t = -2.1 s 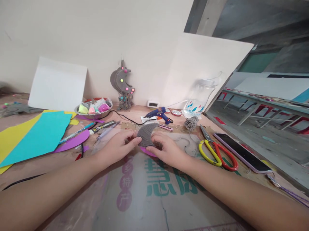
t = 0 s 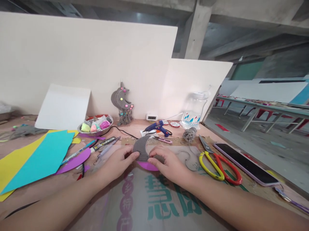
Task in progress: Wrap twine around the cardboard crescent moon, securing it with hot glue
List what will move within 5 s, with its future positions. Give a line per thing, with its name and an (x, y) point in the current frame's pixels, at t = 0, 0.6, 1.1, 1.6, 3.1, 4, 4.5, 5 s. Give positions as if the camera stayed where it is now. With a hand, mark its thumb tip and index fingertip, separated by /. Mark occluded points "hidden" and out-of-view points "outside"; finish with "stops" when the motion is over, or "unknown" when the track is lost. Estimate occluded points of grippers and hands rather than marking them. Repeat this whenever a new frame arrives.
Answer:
left hand: (140, 152)/(142, 158) (142, 154)/(144, 158) (144, 155)/(146, 156) (140, 151)/(139, 159) (141, 153)/(135, 165) (143, 159)/(134, 168) (141, 154)/(133, 166) (141, 155)/(135, 167)
right hand: (149, 159)/(151, 161) (150, 158)/(151, 161) (150, 160)/(150, 160) (151, 158)/(150, 161) (150, 157)/(149, 151) (151, 154)/(151, 159) (156, 146)/(152, 147) (167, 148)/(161, 141)

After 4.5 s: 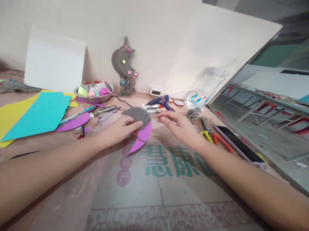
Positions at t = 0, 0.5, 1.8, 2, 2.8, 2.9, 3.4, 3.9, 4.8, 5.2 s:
purple crescent moon partly wrapped in gray twine: (145, 125) (147, 125) (149, 131) (149, 131) (148, 132) stops
small pink thread snips: (167, 116) (166, 116) (168, 129) (167, 128) (159, 134) (159, 137) stops
left hand: (145, 122)/(135, 133) (145, 123)/(137, 134) (147, 127)/(140, 139) (145, 125)/(140, 137) (146, 126)/(139, 138) (146, 126)/(138, 138) stops
right hand: (162, 118)/(157, 118) (170, 122)/(165, 115) (152, 130)/(154, 135) (155, 128)/(154, 128) (157, 137)/(156, 129) (155, 141)/(155, 129) (155, 143)/(154, 132) stops

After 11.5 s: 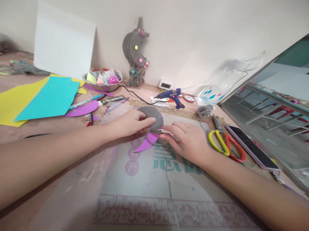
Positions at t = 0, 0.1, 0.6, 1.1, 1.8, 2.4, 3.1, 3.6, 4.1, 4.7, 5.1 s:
right hand: (163, 137)/(164, 130) (163, 136)/(165, 130) (169, 133)/(167, 131) (165, 133)/(162, 123) (163, 135)/(163, 130) (162, 135)/(162, 130) (162, 136)/(162, 132) (163, 135)/(162, 130) stops

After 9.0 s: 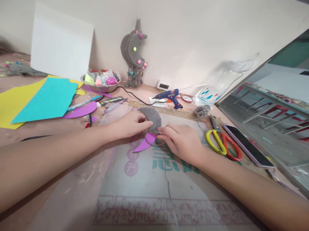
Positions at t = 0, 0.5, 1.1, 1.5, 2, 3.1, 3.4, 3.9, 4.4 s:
purple crescent moon partly wrapped in gray twine: (155, 127) (155, 126) (156, 126) (155, 126) (155, 127) (157, 126) (159, 125) (163, 120) (163, 120)
small pink thread snips: (161, 133) (163, 132) (161, 133) (163, 131) (164, 131) (170, 125) (172, 127) (177, 121) (178, 120)
left hand: (153, 124)/(144, 131) (154, 123)/(145, 131) (153, 124)/(144, 132) (153, 123)/(145, 131) (153, 123)/(145, 131) (155, 122)/(146, 131) (156, 121)/(148, 131) (156, 126)/(150, 132) (157, 124)/(152, 129)
right hand: (159, 136)/(161, 133) (161, 136)/(161, 130) (159, 137)/(159, 132) (164, 133)/(160, 130) (160, 136)/(159, 126) (163, 132)/(164, 118) (163, 126)/(161, 130) (169, 121)/(169, 126) (169, 121)/(169, 127)

